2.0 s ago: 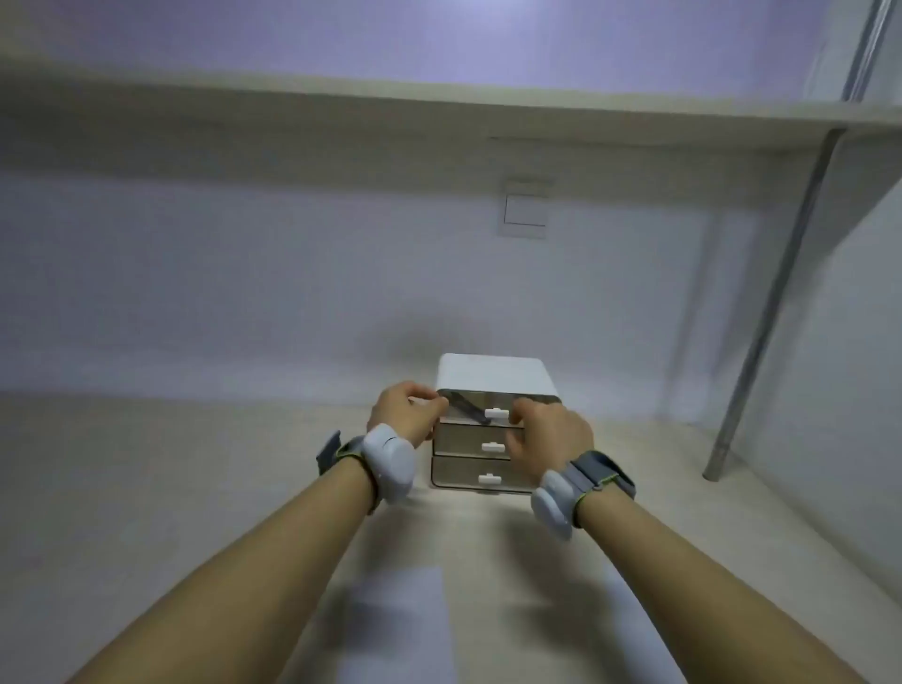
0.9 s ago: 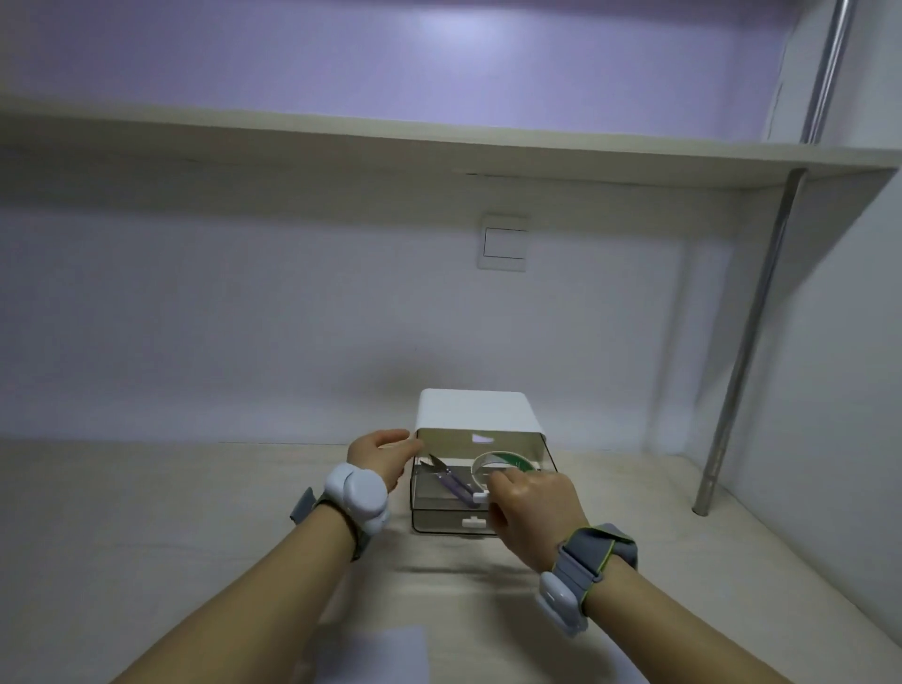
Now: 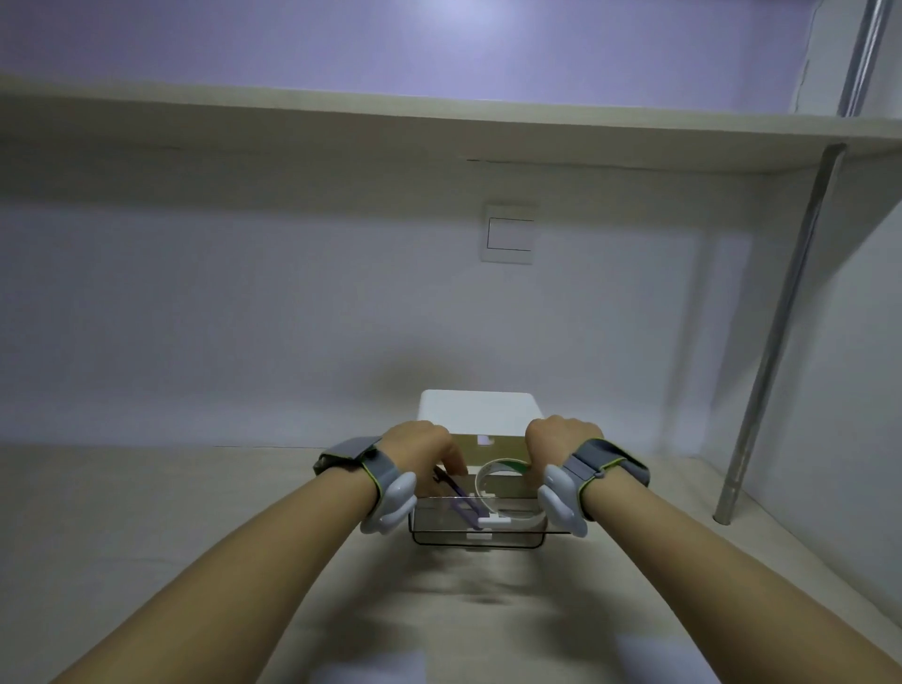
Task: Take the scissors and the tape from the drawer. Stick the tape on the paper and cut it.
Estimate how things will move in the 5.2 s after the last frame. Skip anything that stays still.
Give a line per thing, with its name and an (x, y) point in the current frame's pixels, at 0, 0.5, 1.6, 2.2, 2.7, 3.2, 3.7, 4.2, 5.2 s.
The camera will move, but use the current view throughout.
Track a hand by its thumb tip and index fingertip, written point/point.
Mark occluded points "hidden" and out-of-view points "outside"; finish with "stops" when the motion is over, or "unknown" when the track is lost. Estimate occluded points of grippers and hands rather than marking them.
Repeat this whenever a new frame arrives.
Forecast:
translucent drawer with white handle: (486, 505) (486, 505) (486, 505) (486, 505) (490, 476) (484, 455) (484, 464) stops
purple thread scissors: (462, 499) (468, 496) (474, 650) (439, 644) stops
tape roll with green core: (507, 489) (516, 467) (565, 650) (564, 644) (564, 644) (564, 644) (557, 642) (516, 681) outside
left hand: (448, 486)/(465, 469) (459, 481)/(461, 473) (468, 614)/(466, 618) (436, 541)/(384, 467) (437, 474)/(429, 440) (422, 456)/(413, 444) (428, 577)/(428, 571) (466, 680)/(466, 634) (460, 664)/(484, 679)
right hand: (545, 454)/(552, 460) (545, 432)/(559, 443) (594, 629)/(618, 639) (554, 544)/(583, 483) (540, 485)/(559, 441) (546, 465)/(555, 447) (561, 661)/(561, 643) outside outside

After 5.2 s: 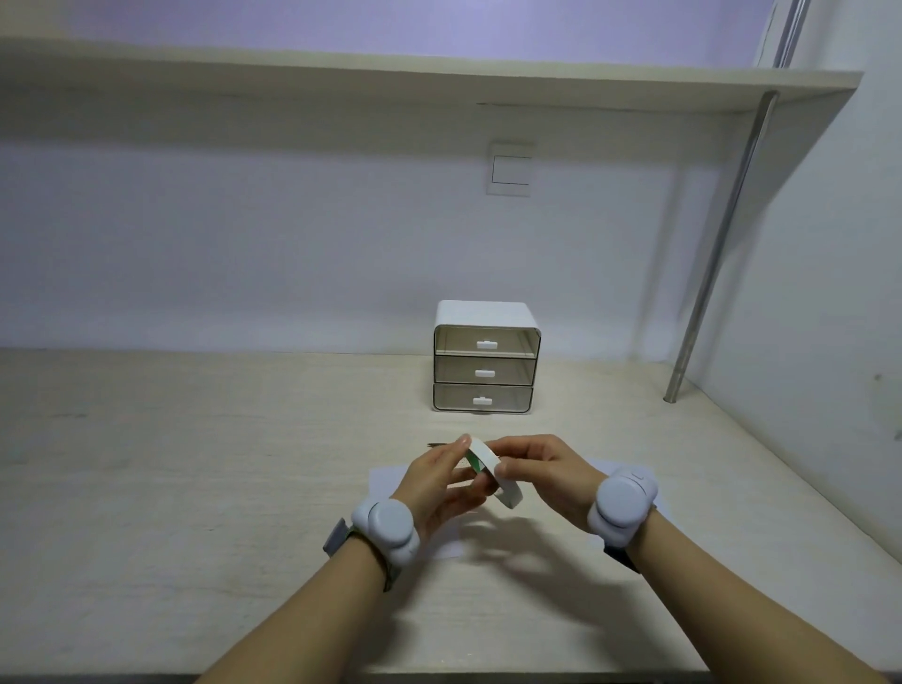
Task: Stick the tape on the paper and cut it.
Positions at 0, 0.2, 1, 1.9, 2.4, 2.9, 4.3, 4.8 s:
purple thread scissors: (438, 446) (438, 446) (438, 446) (438, 446) (438, 446) (438, 446) (528, 440) (560, 487)
tape roll with green core: (492, 471) (490, 472) (479, 469) (484, 461) (518, 464) (535, 449) stops
left hand: (470, 437)/(484, 454) (470, 435)/(489, 460) (465, 434)/(488, 464) (484, 463)/(477, 454) (457, 456)/(453, 457) (460, 466)/(455, 463) (463, 464)/(463, 458) (457, 474)/(459, 477)
right hand: (495, 467)/(468, 459) (488, 467)/(467, 459) (496, 475)/(475, 474) (487, 477)/(481, 473) (520, 480)/(519, 486) (540, 467)/(545, 480) (549, 427)/(529, 416) (565, 490)/(564, 467)

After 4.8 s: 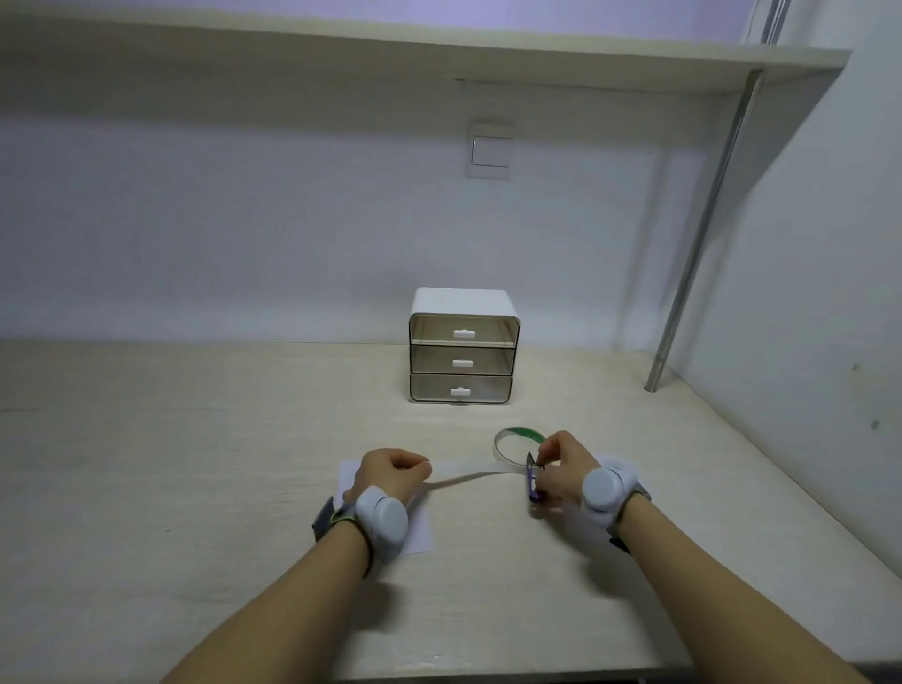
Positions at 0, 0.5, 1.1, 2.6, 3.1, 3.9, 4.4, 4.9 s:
purple thread scissors: (534, 479) (530, 457) (514, 463) (461, 431) (463, 427) (478, 472) (454, 510) (454, 510)
white paper sheet: (404, 516) (404, 516) (404, 516) (404, 516) (404, 516) (404, 516) (404, 516) (386, 511)
cut strip of tape: hidden hidden hidden hidden hidden (422, 431) (417, 437) (441, 421)
left hand: (431, 467)/(432, 470) (429, 459)/(431, 463) (429, 458)/(434, 453) (425, 437)/(427, 445) (425, 434)/(429, 442) (407, 438)/(406, 435) (391, 447)/(392, 443) (368, 516)/(359, 485)
right hand: (541, 482)/(541, 459) (545, 449)/(547, 452) (508, 467)/(546, 471) (485, 429)/(492, 426) (488, 435)/(493, 428) (494, 483)/(490, 471) (439, 429)/(443, 440) (465, 415)/(464, 423)

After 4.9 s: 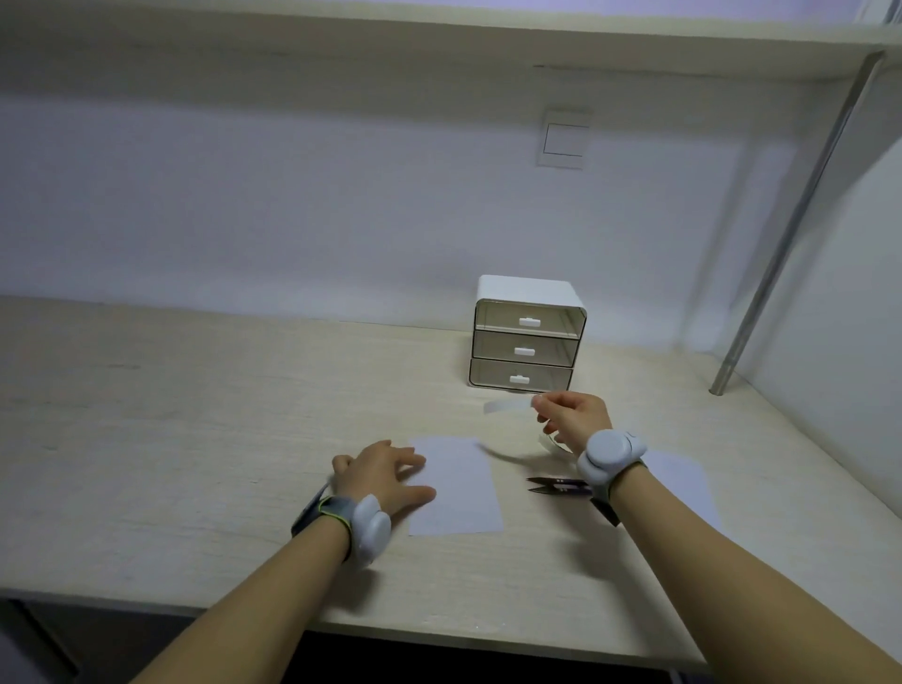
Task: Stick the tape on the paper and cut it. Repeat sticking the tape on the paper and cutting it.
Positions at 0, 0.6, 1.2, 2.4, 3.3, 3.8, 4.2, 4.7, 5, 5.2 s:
purple thread scissors: (561, 487) (561, 487) (561, 487) (561, 487) (561, 487) (561, 487) (561, 487) (595, 479) (595, 428) (585, 418)
tape roll with green core: (557, 441) (557, 441) (557, 441) (557, 441) (574, 432) (579, 430) (600, 434) (584, 440) stops
white paper sheet: (451, 485) (467, 504) stops
cut strip of tape: (509, 405) (478, 429) (466, 451) stops
left hand: (434, 488)/(424, 460) (450, 429)/(451, 433) (440, 445)/(441, 454) (435, 446)/(429, 448) (534, 437)/(529, 408) (519, 424)/(517, 432) (496, 435)/(498, 441) (492, 440)/(498, 446) (496, 431)/(498, 438) (493, 426)/(495, 434)
right hand: (533, 401)/(533, 408) (504, 424)/(502, 435) (495, 449)/(502, 462) (488, 450)/(523, 458) (585, 450)/(577, 452) (580, 440)/(578, 445) (600, 444)/(597, 453) (574, 489)/(581, 483) (585, 436)/(577, 426) (574, 421)/(570, 412)

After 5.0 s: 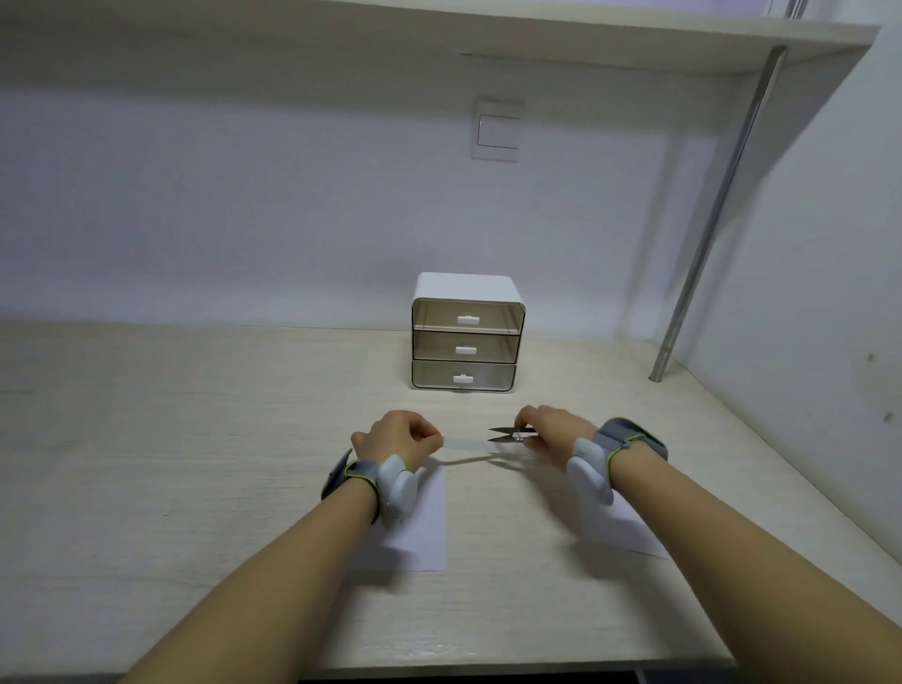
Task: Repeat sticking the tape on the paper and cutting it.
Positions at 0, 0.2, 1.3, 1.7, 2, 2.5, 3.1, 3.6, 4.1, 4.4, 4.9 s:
purple thread scissors: (519, 434) (512, 424) (499, 485) (531, 499) stops
cut strip of tape: hidden hidden (433, 431) (422, 452) (411, 463) (402, 481) (404, 486) (403, 487) (405, 488) hidden hidden
left hand: (436, 436)/(438, 443) (432, 431)/(434, 440) (416, 439)/(412, 443) (387, 455)/(390, 460) (376, 465)/(378, 469) (368, 478)/(369, 485) (366, 476)/(361, 459) (362, 474)/(358, 458) (350, 467)/(356, 464) (410, 450)/(418, 451) (500, 454)/(488, 457)
right hand: (526, 435)/(519, 424) (514, 420)/(512, 410) (494, 485)/(498, 465) (452, 438)/(455, 450) (437, 450)/(445, 455) (436, 477)/(437, 486) (442, 484)/(443, 494) (443, 491)/(444, 490) (463, 477)/(468, 470) (545, 455)/(539, 443) (536, 449)/(529, 454)

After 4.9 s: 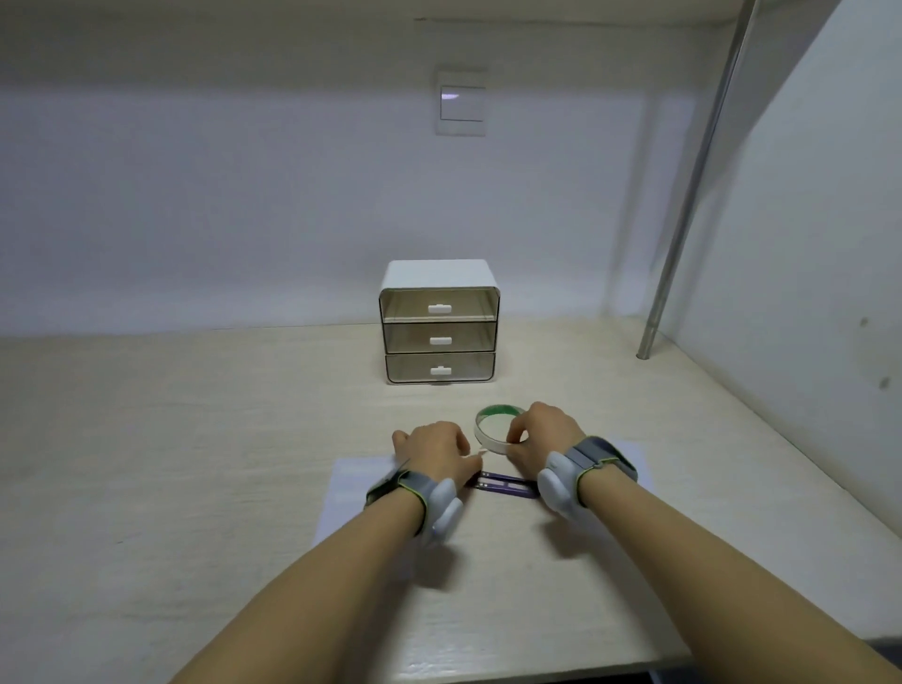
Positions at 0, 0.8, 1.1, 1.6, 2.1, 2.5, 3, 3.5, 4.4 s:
purple thread scissors: (503, 484) (503, 484) (503, 484) (449, 539) (480, 457) (486, 421) (462, 429) (475, 462) (511, 500)
tape roll with green core: (502, 429) (513, 424) (527, 420) (482, 447) stops
cut strip of tape: hidden hidden hidden hidden hidden hidden hidden (408, 435) (372, 513)
left hand: (478, 449)/(466, 453) (466, 464)/(475, 462) (452, 457)/(452, 450) (439, 456)/(442, 454) (431, 468)/(428, 465) (418, 450)/(422, 452) (412, 438)/(416, 448) (395, 444)/(393, 442) (341, 507)/(328, 487)
right hand: (516, 441)/(510, 446) (530, 436)/(526, 440) (540, 438)/(533, 442) (437, 505)/(465, 510) (492, 460)/(496, 458) (489, 423)/(485, 406) (468, 425)/(472, 422) (472, 467)/(476, 453) (400, 510)/(405, 519)

